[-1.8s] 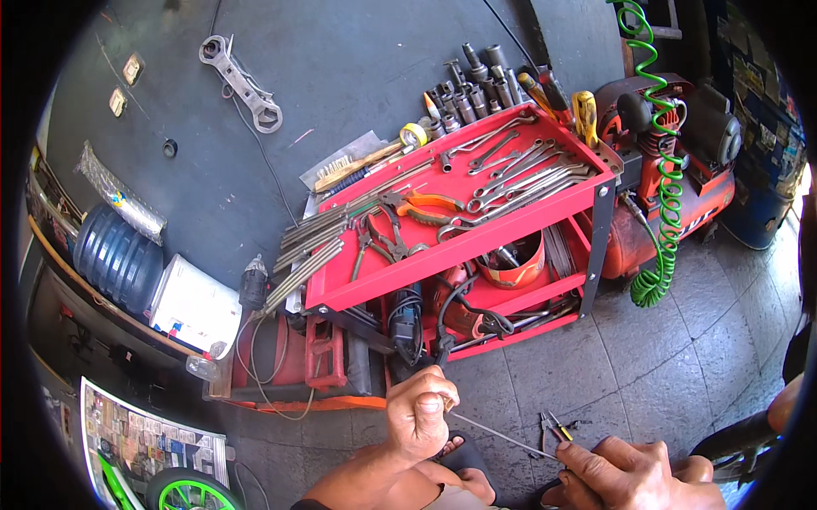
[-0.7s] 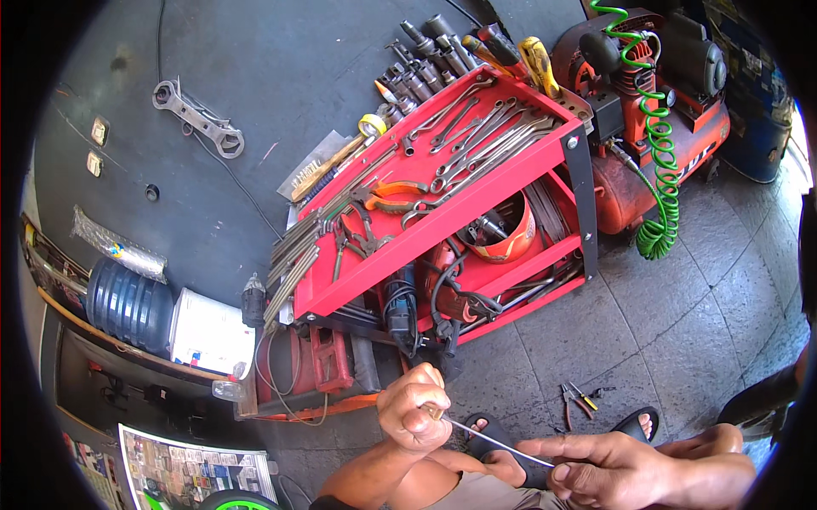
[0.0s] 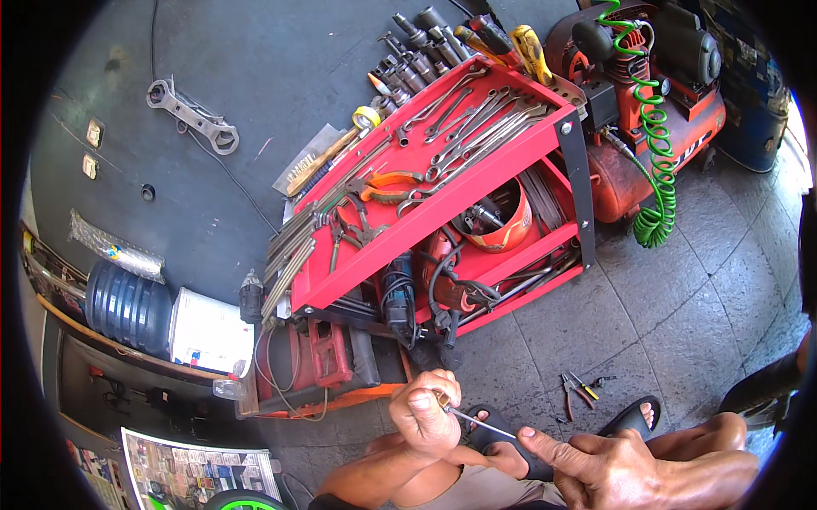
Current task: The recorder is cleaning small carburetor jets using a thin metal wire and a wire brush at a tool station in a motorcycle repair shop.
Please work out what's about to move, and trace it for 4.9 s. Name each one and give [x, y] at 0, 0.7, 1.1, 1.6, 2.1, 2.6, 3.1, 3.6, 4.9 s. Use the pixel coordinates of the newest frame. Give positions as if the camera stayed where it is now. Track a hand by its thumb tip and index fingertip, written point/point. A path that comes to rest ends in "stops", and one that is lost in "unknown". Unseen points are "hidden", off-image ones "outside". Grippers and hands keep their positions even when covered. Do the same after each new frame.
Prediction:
thin metal rod with flat tip: [516, 437] [523, 434] [528, 425] [539, 427] [544, 427] [555, 419] [557, 439] [558, 447] [559, 437]
small fuel injector with brown connector: [443, 400] [454, 404] [465, 403] [482, 408] [489, 417] [505, 410] [495, 439] [494, 453] [477, 446]
left hand: [414, 404]/[451, 397] [422, 387]/[458, 397] [450, 370]/[466, 405] [478, 384]/[480, 409] [490, 387]/[490, 421] [508, 400]/[501, 407] [503, 446]/[514, 406] [503, 462]/[512, 442] [502, 445]/[505, 430]
right hand: [566, 469]/[532, 432] [572, 468]/[540, 431] [587, 458]/[543, 421] [556, 441]/[557, 430] [575, 436]/[567, 414] [585, 427]/[577, 410] [577, 450]/[572, 436] [585, 450]/[578, 437] [569, 446]/[566, 434]

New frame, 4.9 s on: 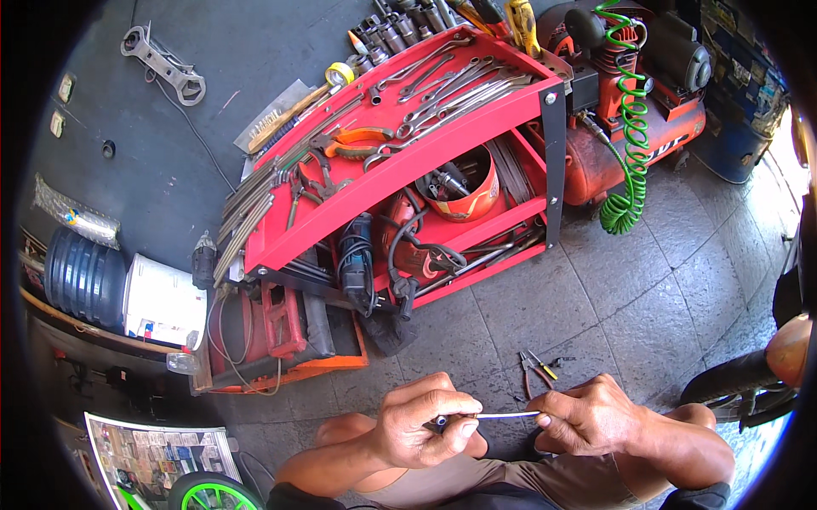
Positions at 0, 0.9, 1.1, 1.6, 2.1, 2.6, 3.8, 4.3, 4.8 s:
thin metal rod with flat tip: [529, 413] [537, 403] [531, 416] [564, 399] [562, 405] [543, 419] [538, 412] [570, 384] [518, 384]
small fuel injector with brown connector: [446, 421] [445, 420] [441, 417] [463, 392] [481, 371] [473, 371] hidden hidden [487, 405]
left hand: [473, 420]/[476, 403] [462, 428]/[460, 404] [445, 424]/[452, 403] [455, 375]/[453, 360] [475, 376]/[483, 359] [471, 377]/[476, 360] [505, 393]/[497, 393] [477, 373]/[487, 370] [483, 393]/[498, 405]
right hand: [540, 422]/[536, 410] [545, 417]/[543, 417] [541, 431]/[533, 435] [574, 415]/[566, 423] [575, 419]/[570, 426] [558, 431]/[569, 438] [556, 424]/[568, 426] [567, 405]/[566, 402] [501, 411]/[503, 388]

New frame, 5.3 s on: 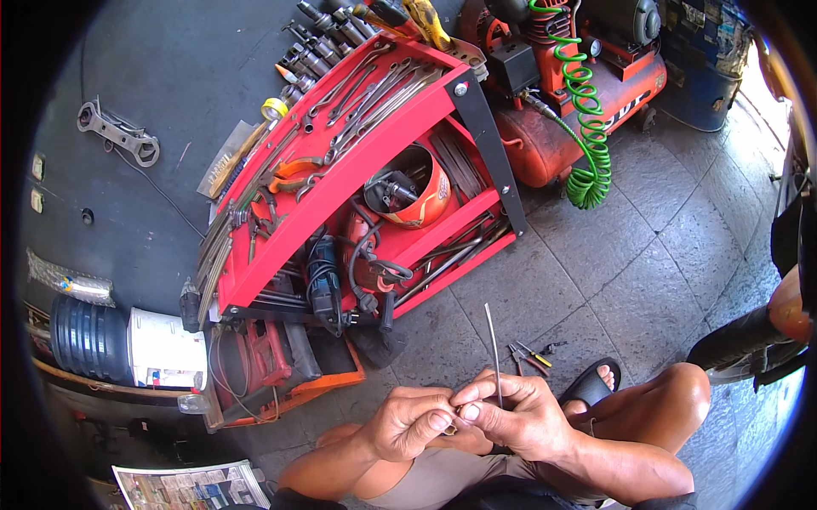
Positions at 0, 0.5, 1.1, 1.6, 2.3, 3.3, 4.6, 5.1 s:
thin metal rod with flat tip: [497, 370] [494, 371] [505, 376] [514, 388] [510, 386] [500, 390] hidden [460, 344]
small fuel injector with brown connector: [452, 422] [433, 421] [422, 422] [421, 428] [421, 428] [421, 419] hidden hidden
left hand: [450, 415]/[461, 423] [455, 418]/[438, 426] [452, 419]/[445, 412] [451, 417]/[443, 410] [450, 415]/[444, 406] [447, 413]/[447, 406] [427, 372]/[435, 373] [431, 378]/[441, 380]
right hand: [464, 411]/[453, 402] [469, 411]/[447, 407] [467, 416]/[453, 402] [466, 425]/[458, 409] [463, 421]/[459, 406] [464, 417]/[460, 407] [438, 408]/[446, 401] [450, 397]/[445, 386]

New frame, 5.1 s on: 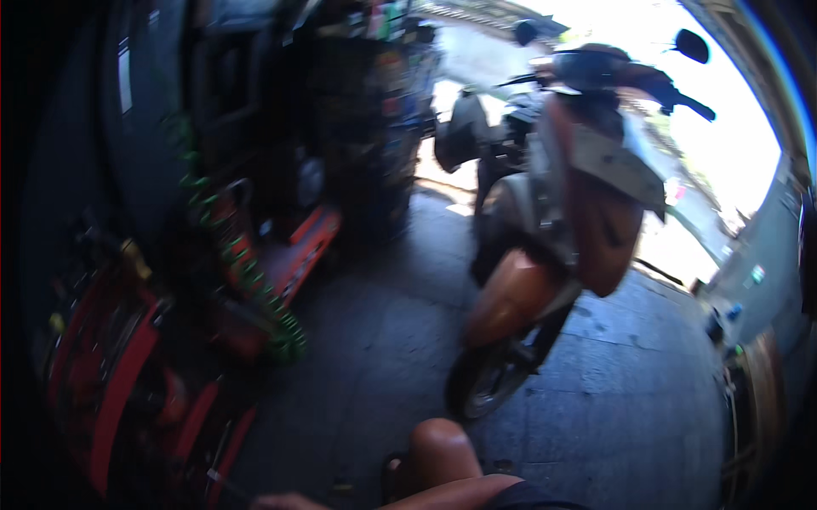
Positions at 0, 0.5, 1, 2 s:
thin metal rod with flat tip: [239, 492] [286, 477] [285, 484] hidden
right hand: outside outside/[287, 508] outside [341, 504]/[344, 501]

